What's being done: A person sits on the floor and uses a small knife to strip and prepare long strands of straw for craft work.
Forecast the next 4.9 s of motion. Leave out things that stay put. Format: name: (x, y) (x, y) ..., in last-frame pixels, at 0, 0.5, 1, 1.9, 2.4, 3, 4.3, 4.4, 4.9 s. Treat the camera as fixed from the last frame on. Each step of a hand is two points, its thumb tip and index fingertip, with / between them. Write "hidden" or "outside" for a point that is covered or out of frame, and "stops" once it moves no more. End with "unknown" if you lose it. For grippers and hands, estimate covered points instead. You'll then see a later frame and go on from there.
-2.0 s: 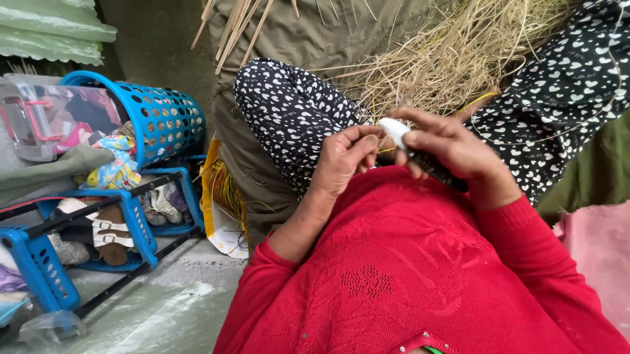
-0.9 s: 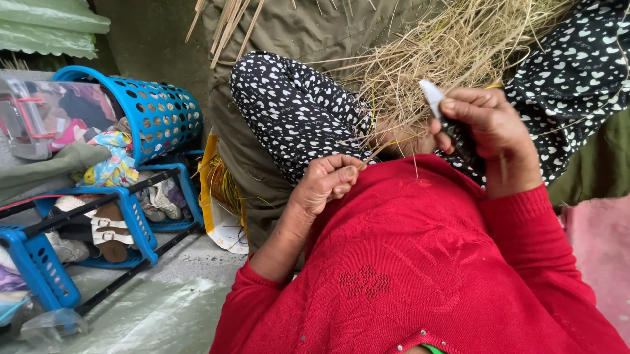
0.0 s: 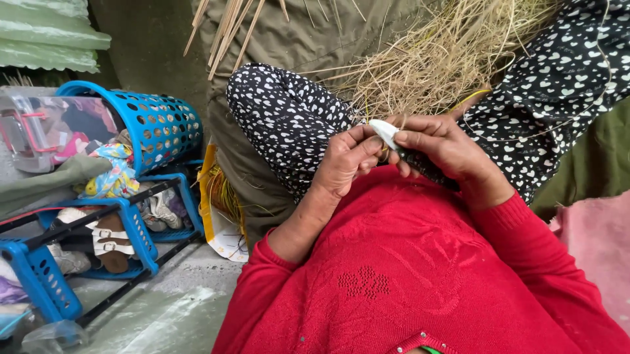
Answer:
small black-handled knife: (411, 155) (443, 130) (497, 90) (422, 150) (481, 108) (398, 157) (460, 113) (417, 147) (421, 142)
long thin straw strand: (404, 126) (400, 135) (372, 152) (405, 135) (387, 145) (378, 133) (359, 128) (368, 123) (394, 134)
left hand: (376, 144)/(382, 132) (356, 174)/(363, 167) (331, 182)/(337, 177) (375, 151)/(381, 144) (347, 181)/(351, 174) (367, 139)/(368, 136) (346, 154)/(349, 151) (360, 144)/(363, 140) (372, 153)/(373, 147)
right hand: (401, 136)/(381, 124) (438, 112)/(432, 119) (504, 54)/(498, 52) (412, 131)/(399, 124) (475, 80)/(460, 73) (388, 137)/(374, 123) (455, 87)/(438, 70) (409, 124)/(392, 109) (411, 120)/(404, 128)

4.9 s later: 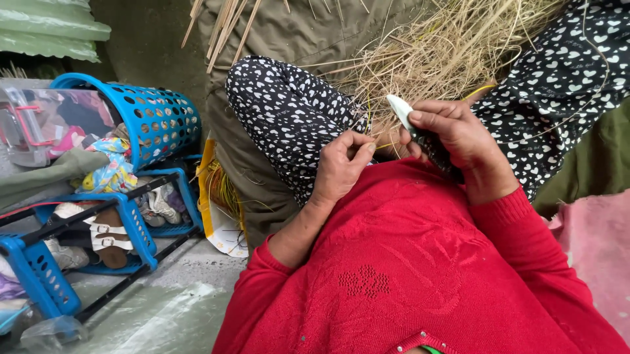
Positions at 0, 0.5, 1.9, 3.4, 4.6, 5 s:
small black-handled knife: (423, 139) (478, 99) (453, 118) (440, 122) (402, 141) (444, 117)
long thin straw strand: (396, 130) (368, 147) (375, 144) (381, 132) (374, 132) (361, 142)
left hand: (373, 149)/(374, 143) (335, 176)/(335, 174) (345, 173)/(352, 166) (366, 139)/(367, 138) (367, 136)/(366, 134) (350, 153)/(349, 151)
right hand: (414, 116)/(406, 123) (473, 68)/(466, 73) (448, 100)/(437, 99) (433, 95)/(430, 105) (394, 118)/(389, 127) (435, 88)/(432, 97)

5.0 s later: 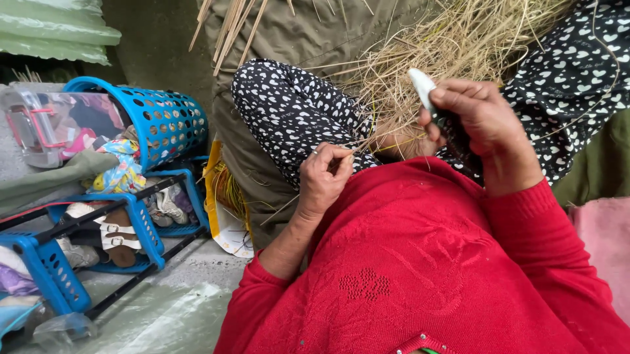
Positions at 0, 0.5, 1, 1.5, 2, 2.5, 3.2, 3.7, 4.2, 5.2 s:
small black-handled knife: (445, 121) (477, 102) (421, 141) (479, 99) (491, 104) (426, 122) (464, 96) (421, 135) (497, 83) (424, 137)
long thin straw strand: (362, 147) (355, 123) (387, 136) (361, 153) (82, 148) (411, 73) (438, 89) (446, 73) (419, 110) (444, 86)
left hand: (351, 157)/(350, 155) (342, 151)/(343, 148) (373, 150)/(375, 145) (337, 174)/(339, 170) (17, 232)/outside (370, 83)/(368, 84) (371, 135)/(376, 130) (381, 133)/(387, 134) (332, 177)/(335, 178) (373, 147)/(378, 149)
right hand: (436, 92)/(433, 101) (475, 75)/(463, 51) (411, 122)/(399, 125) (473, 71)/(459, 64) (496, 64)/(484, 61) (423, 93)/(412, 75) (461, 63)/(452, 58) (410, 113)/(405, 122) (490, 45)/(486, 55) (414, 117)/(409, 125)

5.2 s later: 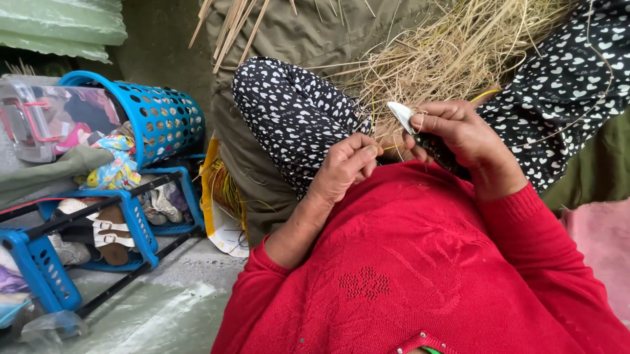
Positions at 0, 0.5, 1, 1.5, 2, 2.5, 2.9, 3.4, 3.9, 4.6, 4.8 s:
small black-handled knife: (426, 140) (494, 91) (602, 64) (401, 148) (432, 137) (489, 103) (575, 71) (397, 143) (439, 116) (510, 82) (576, 73)
long thin straw strand: (448, 88) (438, 106) (374, 82) (431, 59) (444, 78) (440, 113) (400, 123) (445, 82) (446, 98) (410, 106) (384, 95)
left hand: (375, 149)/(380, 150) (336, 169)/(342, 169) (297, 165)/(301, 163) (371, 139)/(372, 133) (365, 157)/(367, 154) (339, 181)/(343, 178) (312, 183)/(315, 180) (368, 129)/(367, 128) (358, 142)/(356, 142) (317, 160)/(314, 159) (309, 158)/(307, 158)
right hand: (417, 119)/(411, 127) (492, 64)/(486, 68) (614, 7)/(600, 12) (392, 131)/(375, 120) (420, 116)/(421, 129) (483, 83)/(470, 85) (597, 10)/(584, 10) (387, 123)/(378, 118) (429, 89)/(432, 101) (508, 44)/(499, 47) (607, 20)/(589, 15)

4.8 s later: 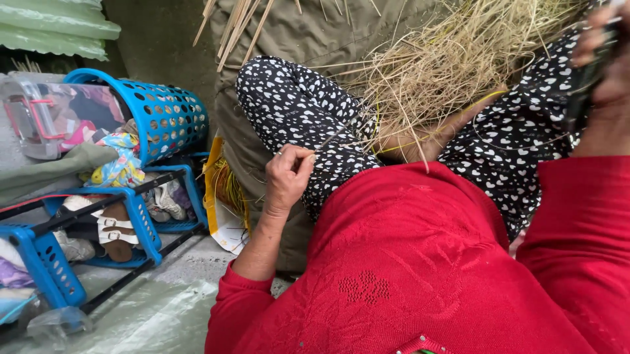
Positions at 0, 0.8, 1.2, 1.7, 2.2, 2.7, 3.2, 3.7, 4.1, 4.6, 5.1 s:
small black-handled knife: (589, 71) (416, 131) (468, 102) (582, 64) (415, 144) (461, 114) (414, 153) (460, 123) (525, 78) (444, 136) (423, 136)
long thin straw strand: (389, 93) (449, 82) (438, 98) (373, 78) (431, 70) (436, 101) (443, 72) (442, 105) (429, 111) (419, 65) (454, 95)
left hand: (312, 158)/(310, 157) (365, 134)/(365, 134) (342, 149)/(342, 149) (319, 151)/(320, 148) (372, 145)/(373, 143) (352, 171)/(354, 169) (380, 147)/(381, 145) (358, 173)/(360, 172) (338, 183)/(341, 182) (365, 139)/(369, 141) (373, 140)/(374, 140)
right hand: (622, 15)/(603, 10) (405, 107)/(405, 118) (460, 70)/(450, 70) (593, 14)/(581, 18) (405, 126)/(398, 134) (454, 92)/(442, 87) (399, 138)/(400, 153) (452, 102)/(445, 106) (519, 47)/(512, 48) (440, 103)/(427, 89) (412, 113)/(407, 121)

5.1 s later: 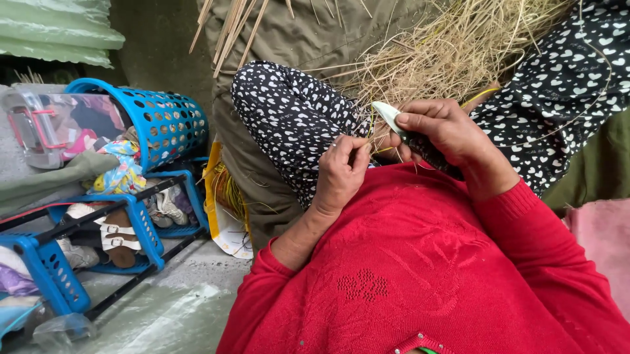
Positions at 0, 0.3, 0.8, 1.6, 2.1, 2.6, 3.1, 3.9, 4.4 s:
small black-handled knife: (414, 140) (446, 114) (537, 72) (414, 139) (487, 87) (477, 104) (428, 134) (515, 75) (435, 114)
long thin straw strand: (443, 98) (431, 110) (397, 123) (441, 94) (406, 115) (381, 70) (440, 84) (425, 64) (449, 60)
left hand: (366, 144)/(366, 145) (344, 159)/(346, 156) (304, 171)/(304, 169) (365, 146)/(367, 146) (322, 178)/(323, 178) (334, 156)/(337, 154) (373, 148)/(377, 148) (380, 125)/(387, 123) (385, 120)/(393, 118)
right hand: (403, 118)/(398, 125) (434, 88)/(424, 92) (552, 14)/(535, 28) (405, 116)/(398, 124) (477, 54)/(468, 57) (471, 75)/(453, 54) (417, 111)/(410, 122) (513, 40)/(498, 23) (431, 92)/(419, 94)

